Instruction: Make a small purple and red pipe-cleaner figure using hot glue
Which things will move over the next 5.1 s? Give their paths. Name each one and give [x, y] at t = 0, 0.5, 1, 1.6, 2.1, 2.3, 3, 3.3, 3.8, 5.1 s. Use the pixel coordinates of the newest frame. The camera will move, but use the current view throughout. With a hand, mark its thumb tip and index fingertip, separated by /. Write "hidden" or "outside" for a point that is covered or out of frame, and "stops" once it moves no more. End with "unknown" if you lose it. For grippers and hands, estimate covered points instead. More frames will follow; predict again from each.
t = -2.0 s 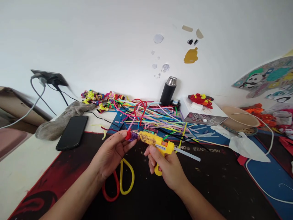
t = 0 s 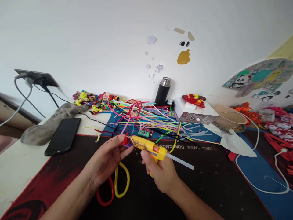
right hand: [141, 150]/[140, 163] [141, 150]/[137, 159] [142, 151]/[138, 160] [140, 153]/[140, 166] [139, 154]/[141, 168] [139, 153]/[141, 168] [141, 153]/[139, 165] [140, 153]/[141, 167] [140, 152]/[142, 167] [141, 151]/[147, 169]

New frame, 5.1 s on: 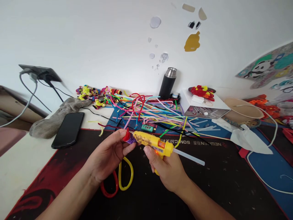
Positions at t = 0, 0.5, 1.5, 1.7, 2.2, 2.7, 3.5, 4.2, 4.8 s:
yellow hot glue gun: [155, 145] [156, 145] [161, 142] [159, 138] [143, 151] [139, 157] [138, 162] stops
purple and red pipe-cleaner figure: [129, 137] [129, 138] [132, 138] [124, 130] [117, 128] [122, 131] [136, 144] [140, 147] [140, 148]
left hand: [127, 133]/[127, 132] [127, 134]/[127, 133] [131, 133]/[129, 133] [120, 127]/[118, 129] [113, 122]/[109, 126] [122, 126]/[118, 130] [138, 139]/[134, 141] [144, 145]/[139, 146] [143, 145]/[139, 146]
right hand: [144, 146]/[151, 164] [144, 146]/[152, 166] [150, 142]/[151, 160] [150, 139]/[148, 150] [144, 156]/[146, 152] [138, 163]/[143, 156] [146, 143]/[144, 143] [145, 144]/[144, 147] [146, 147]/[147, 150]

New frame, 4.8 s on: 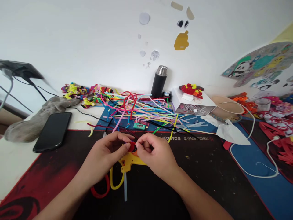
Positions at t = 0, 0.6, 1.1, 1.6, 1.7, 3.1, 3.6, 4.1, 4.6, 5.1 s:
purple and red pipe-cleaner figure: [131, 146] [130, 144] [130, 143] [132, 142] [133, 143] [130, 141] [130, 142] [133, 139] [133, 141] [132, 142]
left hand: [134, 143]/[130, 144] [132, 141]/[130, 139] [131, 140]/[131, 136] [132, 139]/[133, 137] [132, 140]/[133, 138] [130, 140]/[130, 137] [132, 141]/[130, 137] [130, 141]/[131, 134] [130, 140]/[128, 141] [129, 139]/[123, 145]
right hand: [137, 144]/[138, 148] [136, 145]/[136, 148] [135, 145]/[135, 147] [135, 142]/[137, 144] [136, 141]/[137, 144] [136, 142]/[134, 135] [132, 146]/[130, 140] [136, 143]/[135, 138] [135, 144]/[135, 139] [135, 145]/[136, 140]

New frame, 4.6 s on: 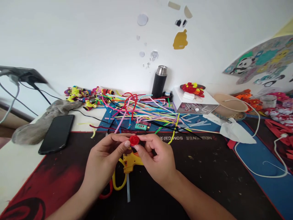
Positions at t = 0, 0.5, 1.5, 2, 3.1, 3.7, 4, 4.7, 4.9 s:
left hand: [131, 141]/[129, 142] [130, 139]/[124, 146] [124, 134]/[120, 146] [121, 127]/[113, 144] [127, 135]/[124, 134] [136, 146]/[136, 129] [136, 149]/[138, 135] [135, 148]/[141, 139] [136, 148]/[140, 140]
right hand: [137, 145]/[136, 139] [136, 145]/[137, 141] [136, 142]/[143, 139] [136, 141]/[141, 139] [137, 139]/[142, 139] [137, 139]/[141, 138] [134, 142]/[138, 140] [132, 145]/[137, 143] [131, 146]/[136, 143]

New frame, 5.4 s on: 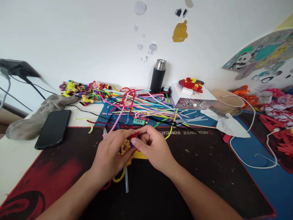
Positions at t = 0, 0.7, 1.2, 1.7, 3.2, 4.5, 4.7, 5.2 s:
left hand: [133, 142]/[136, 133] [133, 142]/[135, 133] [134, 141]/[135, 133] [132, 140]/[130, 127] [131, 141]/[132, 128] [133, 142]/[134, 135] stops

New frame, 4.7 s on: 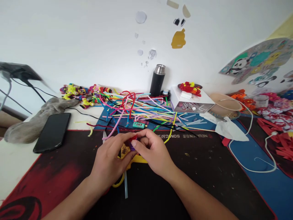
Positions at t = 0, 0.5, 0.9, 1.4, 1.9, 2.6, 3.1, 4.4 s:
left hand: [133, 145]/[135, 136] [133, 144]/[136, 136] [132, 144]/[131, 127] [135, 143]/[132, 135] [133, 143]/[133, 135] [132, 138]/[135, 137] [132, 137]/[133, 136] [131, 138]/[131, 136]
right hand: [130, 142]/[134, 141] [131, 141]/[134, 141] [133, 141]/[136, 138] [133, 139]/[137, 136] [134, 139]/[137, 136] [134, 142]/[136, 138] [134, 144]/[133, 138] [131, 146]/[128, 134]

